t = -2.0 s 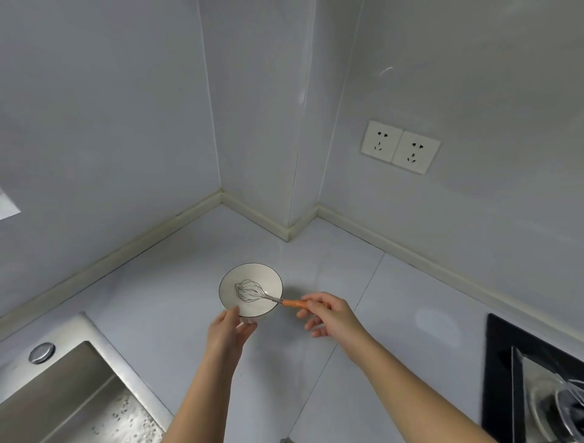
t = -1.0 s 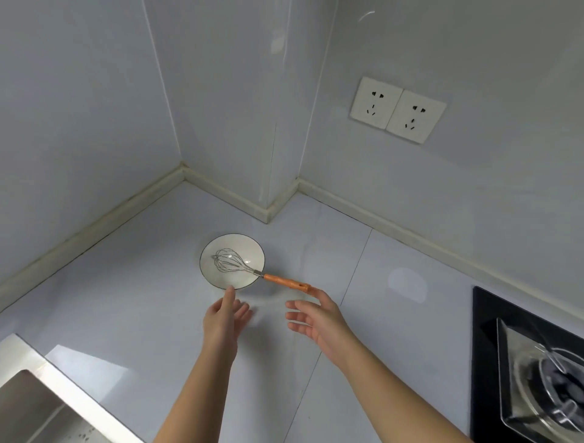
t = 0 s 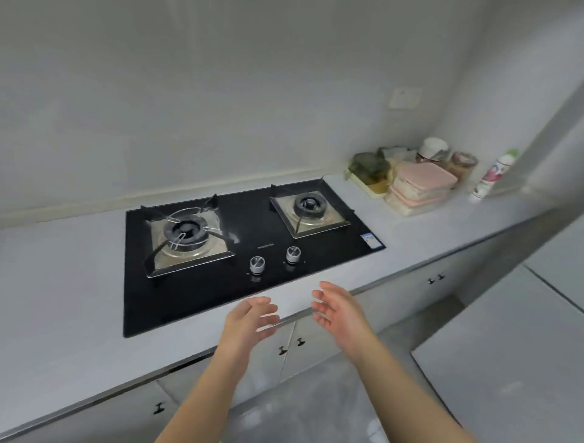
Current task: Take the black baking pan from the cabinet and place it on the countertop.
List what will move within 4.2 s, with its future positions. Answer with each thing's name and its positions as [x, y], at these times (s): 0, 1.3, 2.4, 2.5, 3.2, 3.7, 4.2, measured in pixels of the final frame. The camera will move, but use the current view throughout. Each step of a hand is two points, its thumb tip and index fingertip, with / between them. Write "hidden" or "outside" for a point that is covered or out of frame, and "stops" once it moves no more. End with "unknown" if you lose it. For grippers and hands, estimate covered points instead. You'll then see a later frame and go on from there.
left hand: [267, 304]/[272, 302] outside outside outside outside outside outside
right hand: [322, 289]/[318, 286] outside outside outside outside outside outside

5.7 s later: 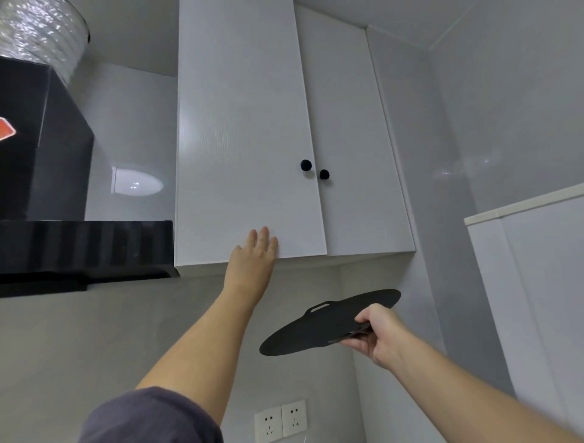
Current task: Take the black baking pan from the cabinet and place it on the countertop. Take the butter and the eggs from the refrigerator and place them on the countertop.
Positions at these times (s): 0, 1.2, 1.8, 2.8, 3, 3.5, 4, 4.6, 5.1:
black round baking pan: [328, 323] outside hidden hidden hidden hidden hidden hidden hidden
white cabinet door with black knob: [246, 137] [206, 176] hidden hidden hidden hidden hidden hidden hidden
right hand: [358, 327]/[350, 315] outside unknown

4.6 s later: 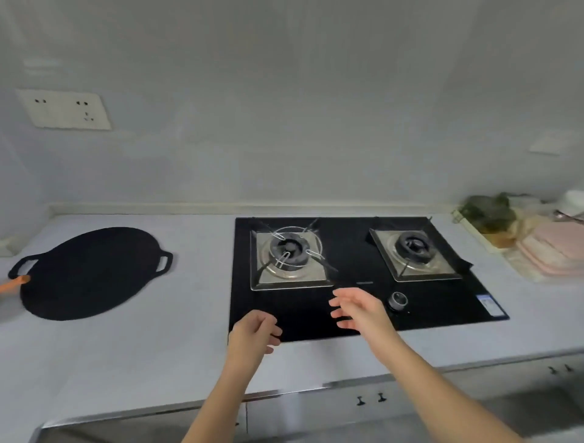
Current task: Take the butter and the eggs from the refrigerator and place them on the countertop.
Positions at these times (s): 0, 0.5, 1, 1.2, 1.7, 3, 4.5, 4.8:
left hand: [270, 322]/[276, 326] [581, 368]/outside outside outside outside unknown
right hand: [344, 305]/[334, 296] outside outside outside outside unknown

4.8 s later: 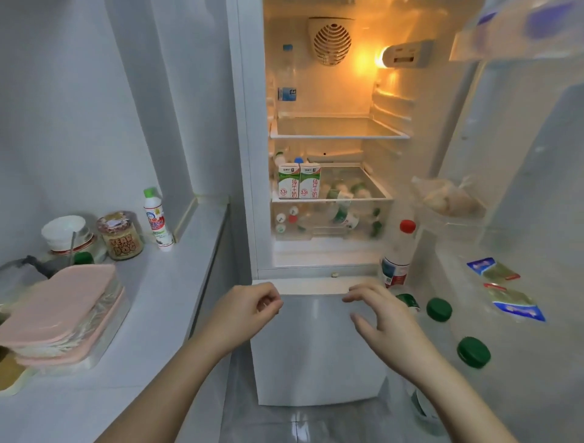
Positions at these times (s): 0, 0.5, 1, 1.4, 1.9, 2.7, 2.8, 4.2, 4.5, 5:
gold and blue butter packet: [493, 269] [493, 269] [493, 269] [493, 269] [493, 269] [504, 227] [495, 211] [439, 145] [348, 154] [215, 226]
gold and blue butter packet: [515, 302] [515, 302] [515, 302] [515, 302] [515, 302] [534, 266] [541, 254] [462, 154] [373, 148] [256, 210]
left hand: [279, 301]/[280, 310] [330, 217]/[334, 217] [432, 171]/[436, 169] [469, 193]/[471, 192] [495, 236]/[508, 238] [504, 230]/[513, 227] [500, 218]/[501, 211] [433, 146]/[440, 133] [347, 155]/[346, 144] [208, 230]/[211, 226]
right hand: [351, 312]/[339, 299] [364, 239]/[356, 226] [386, 233]/[382, 218] [411, 220]/[410, 203] [543, 263]/[547, 249] [538, 268]/[536, 258] [550, 260]/[544, 245] [479, 170]/[474, 143] [380, 160]/[377, 143] [252, 208]/[249, 205]

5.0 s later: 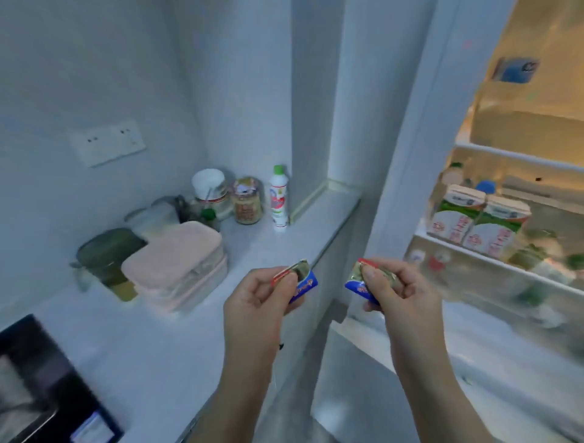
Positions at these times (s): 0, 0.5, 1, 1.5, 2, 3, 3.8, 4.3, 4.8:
gold and blue butter packet: [297, 280] outside hidden hidden hidden hidden hidden hidden hidden
gold and blue butter packet: [370, 280] outside hidden hidden hidden hidden hidden hidden hidden
left hand: [288, 278]/[294, 275] outside unknown
right hand: [365, 268]/[362, 265] outside unknown

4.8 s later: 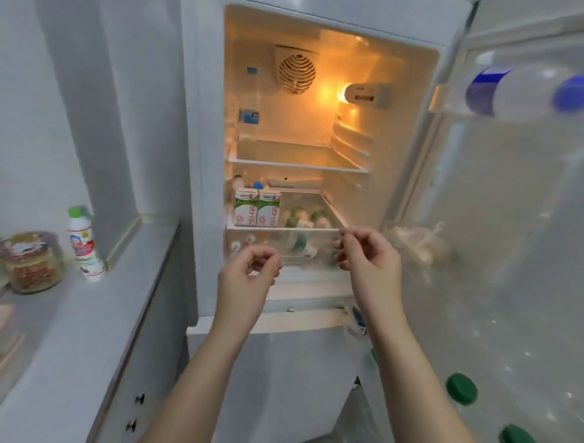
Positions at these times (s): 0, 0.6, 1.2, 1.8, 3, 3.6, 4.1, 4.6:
clear plastic egg bag: [422, 245] [422, 245] [422, 242] [415, 234] [399, 215] [389, 208] [384, 201] [384, 201]
white egg: hidden hidden hidden [396, 226] [396, 226] [396, 226] [401, 232] [405, 238]
left hand: [275, 258]/[279, 257] [418, 211]/[423, 209] [429, 223]/[426, 226] [426, 219]/[421, 219] [418, 200]/[416, 199] [415, 209]/[402, 211] [406, 217]/[420, 233] [407, 230]/[419, 228]
right hand: [348, 237]/[338, 232] [446, 223]/[443, 215] [450, 240]/[444, 238] [455, 238]/[445, 229] [446, 221]/[444, 230] [430, 213]/[437, 225] [428, 223]/[421, 235] [426, 248]/[420, 238]

